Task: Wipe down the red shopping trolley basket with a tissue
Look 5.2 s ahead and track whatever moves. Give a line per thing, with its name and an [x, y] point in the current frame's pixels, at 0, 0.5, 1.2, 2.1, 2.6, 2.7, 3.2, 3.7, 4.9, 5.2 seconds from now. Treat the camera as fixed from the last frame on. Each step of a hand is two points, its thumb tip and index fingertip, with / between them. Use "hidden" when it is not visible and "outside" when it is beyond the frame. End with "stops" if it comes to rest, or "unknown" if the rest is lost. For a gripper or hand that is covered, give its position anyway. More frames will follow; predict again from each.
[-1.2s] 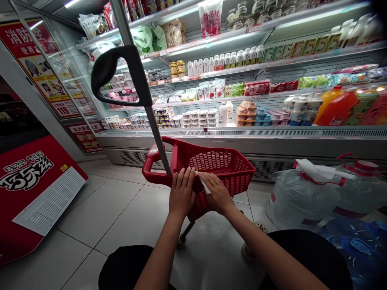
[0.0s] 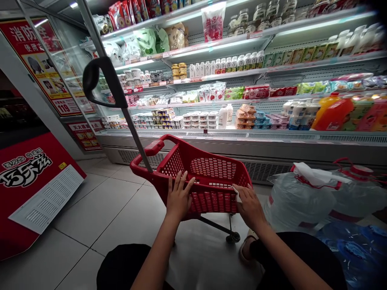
red shopping trolley: [198, 179] [198, 175] [195, 172] [187, 171] [184, 171] [185, 171] [185, 172] stops
white tissue: [238, 195] [219, 190] [210, 191] [215, 199] [224, 186] [226, 186] [215, 193] [223, 189] [217, 189] [208, 192]
left hand: [189, 195]/[195, 178] [195, 197]/[202, 179] [192, 196]/[198, 179] [205, 190]/[195, 178] [210, 195]/[200, 179] [209, 196]/[200, 179] [199, 199]/[199, 182] [190, 201]/[194, 183] [181, 198]/[187, 181] [203, 205]/[202, 187]
right hand: [237, 198]/[233, 182] [228, 209]/[214, 191] [219, 203]/[204, 185] [232, 232]/[210, 208] [233, 201]/[217, 187] [231, 204]/[217, 190] [228, 208]/[211, 200] [229, 207]/[214, 191] [227, 203]/[215, 188] [216, 213]/[202, 197]

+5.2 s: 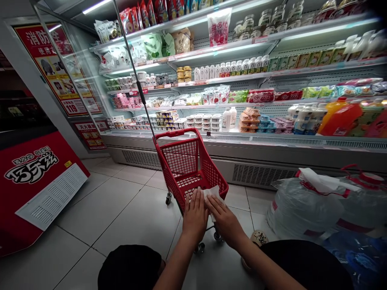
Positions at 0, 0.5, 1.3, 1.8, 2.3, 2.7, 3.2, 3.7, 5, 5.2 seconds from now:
red shopping trolley: [190, 176] [192, 175] [191, 177] [196, 178] [202, 179] [205, 177] [206, 176] [204, 177] [199, 182] [199, 183]
white tissue: [212, 195] [220, 188] [204, 199] [201, 202] [211, 189] [197, 196] [213, 181] [214, 180] [222, 178] [235, 167]
left hand: [206, 207]/[205, 190] [210, 216]/[206, 191] [193, 209]/[189, 190] [181, 208]/[183, 192] [183, 210]/[184, 192] [188, 207]/[188, 190] [186, 209]/[186, 189] [185, 211]/[190, 190] [200, 205]/[205, 186] [200, 206]/[204, 187]
right hand: [219, 216]/[206, 199] [232, 202]/[218, 190] [218, 207]/[206, 199] [214, 205]/[200, 196] [225, 195]/[210, 185] [206, 206]/[193, 196] [222, 190]/[213, 179] [226, 186]/[214, 177] [236, 184]/[223, 176] [248, 175]/[236, 165]

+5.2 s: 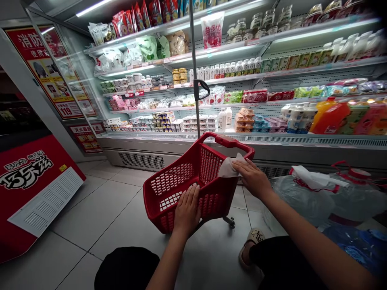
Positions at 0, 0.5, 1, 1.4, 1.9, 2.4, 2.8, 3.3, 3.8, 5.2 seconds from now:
red shopping trolley: [195, 183] [195, 182] [196, 181] [197, 181] [197, 178] [203, 177] stops
white tissue: [230, 167] [226, 170] [210, 184] [228, 166] [207, 184] [195, 194] [222, 174] [244, 169] [219, 179] [207, 191]
left hand: [197, 205]/[200, 186] [197, 207]/[201, 187] [200, 206]/[201, 186] [199, 206]/[203, 187] [192, 207]/[195, 189] [188, 204]/[187, 188] [188, 204]/[182, 188] stops
right hand: [242, 174]/[231, 164] [240, 177]/[226, 168] [223, 194]/[207, 184] [240, 174]/[229, 162] [219, 192]/[204, 183] [209, 200]/[196, 188] [236, 178]/[224, 170] [234, 181]/[229, 166] [226, 192]/[213, 179] [214, 200]/[197, 189]

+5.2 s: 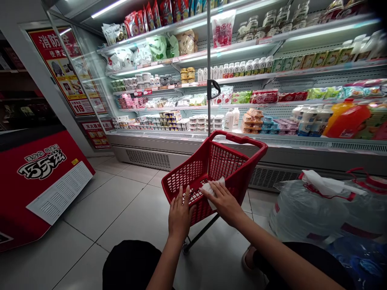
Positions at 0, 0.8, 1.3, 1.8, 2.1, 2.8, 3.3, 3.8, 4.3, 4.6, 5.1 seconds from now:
red shopping trolley: [210, 177] [212, 177] [211, 176] [210, 175] [211, 175] [207, 174] [205, 177] [203, 173] [203, 175] [200, 174] [197, 173]
white tissue: [212, 190] [216, 185] [217, 182] [208, 186] [207, 192] [224, 173] [213, 191] [217, 197] [228, 196] [214, 199] [229, 189]
left hand: [193, 204]/[188, 187] [193, 204]/[189, 187] [194, 203]/[189, 187] [195, 201]/[189, 185] [194, 203]/[187, 187] [201, 204]/[196, 188] [202, 215]/[196, 186] [211, 203]/[207, 183] [205, 206]/[203, 186] [203, 207]/[205, 189] [206, 212]/[208, 191]
right hand: [219, 200]/[202, 188] [224, 201]/[210, 186] [224, 200]/[214, 181] [214, 203]/[201, 184] [219, 203]/[203, 190] [229, 187]/[218, 170] [227, 208]/[207, 191] [227, 220]/[211, 197] [237, 216]/[226, 194] [224, 225]/[206, 203] [242, 206]/[229, 186]

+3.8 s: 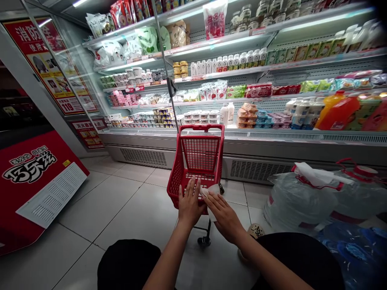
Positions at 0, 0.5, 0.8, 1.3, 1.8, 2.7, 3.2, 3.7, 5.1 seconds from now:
red shopping trolley: [197, 171] [197, 173] [194, 172] [190, 171] [189, 172] [189, 173] [189, 175] [193, 173] [197, 172]
white tissue: [211, 194] [222, 192] [208, 196] [223, 185] [207, 199] [235, 157] [220, 181] [216, 192] [236, 191]
left hand: [206, 200]/[201, 181] [199, 203]/[197, 184] [197, 205]/[199, 187] [201, 209]/[202, 189] [198, 210]/[200, 190] [204, 216]/[208, 196] [204, 218]/[208, 198] [200, 217]/[206, 194] [222, 210]/[217, 186]
right hand: [221, 216]/[204, 195] [231, 212]/[220, 190] [219, 221]/[200, 200] [236, 202]/[222, 183] [220, 222]/[200, 202] [236, 172]/[233, 157] [223, 196]/[216, 182] [225, 213]/[209, 198] [235, 210]/[228, 190]

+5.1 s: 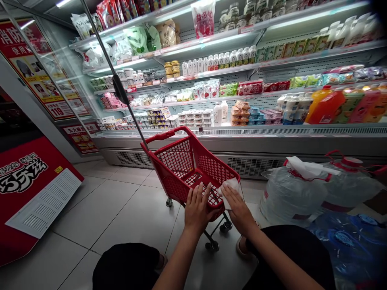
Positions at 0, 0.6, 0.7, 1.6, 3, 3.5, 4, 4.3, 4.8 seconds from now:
red shopping trolley: [191, 172] [187, 172] [186, 172] [182, 173] [181, 176] [182, 175] stops
white tissue: [230, 188] [228, 184] [226, 184] [220, 188] [212, 180] [197, 180] [222, 173] [195, 182] [191, 179]
left hand: [216, 208]/[210, 185] [205, 204]/[207, 186] [205, 203]/[206, 186] [207, 204]/[205, 185] [194, 194]/[195, 178] [192, 192]/[191, 177] [192, 192]/[191, 173] [191, 193]/[191, 174] [177, 190]/[176, 171]
right hand: [230, 206]/[221, 188] [240, 195]/[226, 182] [238, 202]/[222, 186] [237, 209]/[221, 190] [222, 200]/[211, 181] [203, 201]/[193, 179] [229, 186]/[220, 168] [203, 197]/[191, 177] [198, 196]/[186, 175]

